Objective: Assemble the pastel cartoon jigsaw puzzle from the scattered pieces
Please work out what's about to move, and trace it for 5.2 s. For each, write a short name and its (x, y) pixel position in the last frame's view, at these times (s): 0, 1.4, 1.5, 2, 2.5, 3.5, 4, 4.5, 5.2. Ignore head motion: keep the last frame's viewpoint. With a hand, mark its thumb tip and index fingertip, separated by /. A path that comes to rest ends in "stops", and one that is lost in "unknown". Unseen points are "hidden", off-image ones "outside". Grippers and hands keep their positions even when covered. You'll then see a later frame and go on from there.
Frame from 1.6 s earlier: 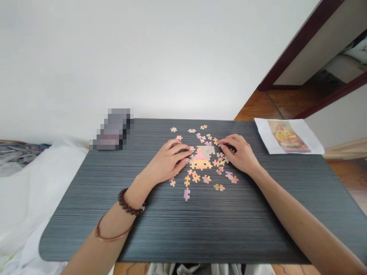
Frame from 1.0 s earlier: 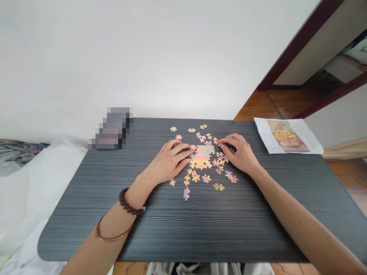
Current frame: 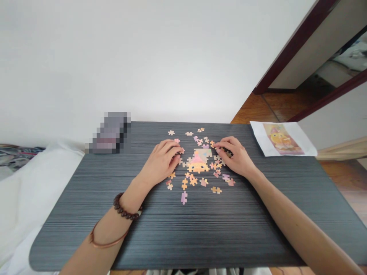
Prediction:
orange and pink puzzle piece: (212, 144) (212, 144) (212, 144) (212, 144) (212, 144) (214, 145) (215, 145) (224, 140) (225, 141)
left hand: (178, 155)/(184, 152) (167, 147)/(173, 146) (168, 148)/(173, 147) (167, 147)/(171, 147) (177, 160)/(178, 157) (177, 156)/(180, 154) stops
right hand: (218, 150)/(212, 147) (218, 147)/(214, 145) (217, 147)/(215, 146) (217, 148)/(217, 145) (216, 147)/(216, 146) (214, 147)/(213, 146) (215, 146)/(213, 146) (225, 142)/(223, 139) (227, 145)/(223, 139)

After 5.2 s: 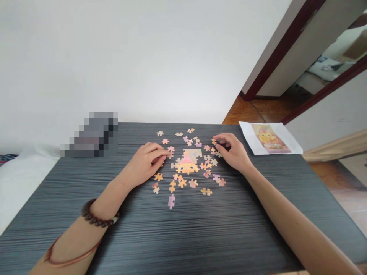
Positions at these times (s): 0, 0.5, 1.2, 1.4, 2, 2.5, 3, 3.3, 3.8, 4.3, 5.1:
pink puzzle piece: hidden hidden hidden hidden (148, 164) (149, 165) (153, 162) (157, 163) (158, 165) (161, 158) (166, 158)
left hand: (165, 156)/(171, 155) (165, 155)/(171, 156) (165, 155)/(171, 155) (161, 152)/(168, 151) (144, 148)/(152, 147) (145, 154)/(151, 155) (148, 165)/(153, 162) (156, 166)/(154, 161) (159, 168)/(156, 165) (161, 159)/(160, 158) (165, 160)/(164, 157)
right hand: (217, 145)/(213, 140) (213, 175)/(205, 144) (214, 149)/(209, 145) (213, 149)/(208, 147) (211, 152)/(208, 151) stops

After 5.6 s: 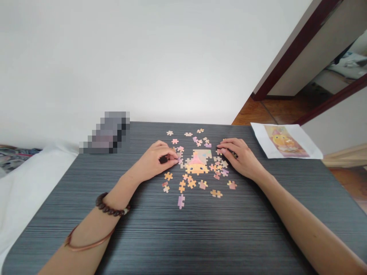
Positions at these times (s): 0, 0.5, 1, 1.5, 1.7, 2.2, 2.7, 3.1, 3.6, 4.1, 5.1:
left hand: (178, 161)/(178, 160) (177, 158)/(178, 158) (176, 159)/(181, 157) (176, 159)/(181, 157) (176, 160)/(181, 157) (177, 160)/(182, 157) (177, 160)/(181, 157) (176, 160)/(181, 157) (175, 157)/(180, 153) (177, 162)/(182, 160) (184, 179)/(186, 179)

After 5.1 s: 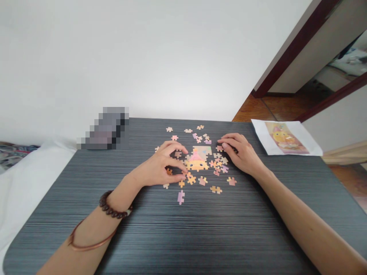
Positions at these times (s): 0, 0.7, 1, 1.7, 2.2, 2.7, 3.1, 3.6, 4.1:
left hand: (184, 176)/(186, 175) (185, 174)/(185, 173) (185, 173)/(185, 173) (182, 162)/(185, 163) (177, 152)/(181, 153) (176, 151)/(181, 153) (159, 147)/(166, 145) (163, 156)/(170, 147) (169, 152)/(170, 149)

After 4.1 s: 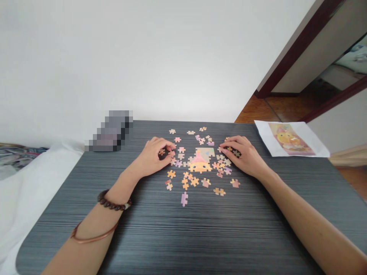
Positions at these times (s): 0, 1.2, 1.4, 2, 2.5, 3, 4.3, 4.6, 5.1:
left hand: (173, 154)/(174, 150) (181, 163)/(185, 159) (184, 167)/(191, 166) (179, 166)/(192, 171) (185, 175)/(189, 175) (185, 170)/(187, 171) (180, 156)/(186, 153) (180, 156)/(185, 154) (181, 153)/(180, 155)

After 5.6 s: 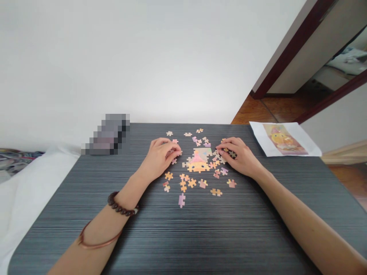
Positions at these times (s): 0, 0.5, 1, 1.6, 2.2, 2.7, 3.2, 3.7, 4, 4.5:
left hand: (179, 151)/(179, 152) (174, 154)/(185, 153) (173, 155)/(187, 153) (172, 149)/(173, 144) (173, 151)/(172, 148) (175, 153)/(171, 149) (178, 155)/(171, 154) (186, 181)/(183, 173) (186, 181)/(184, 176) (187, 180)/(184, 176)
right hand: (220, 151)/(216, 150) (220, 151)/(216, 149) (220, 151)/(216, 149) (220, 151)/(216, 149) (221, 149)/(218, 148) (221, 154)/(216, 153) (221, 155)/(222, 157) (226, 148)/(222, 150) (228, 147)/(222, 146) (228, 146)/(222, 143)

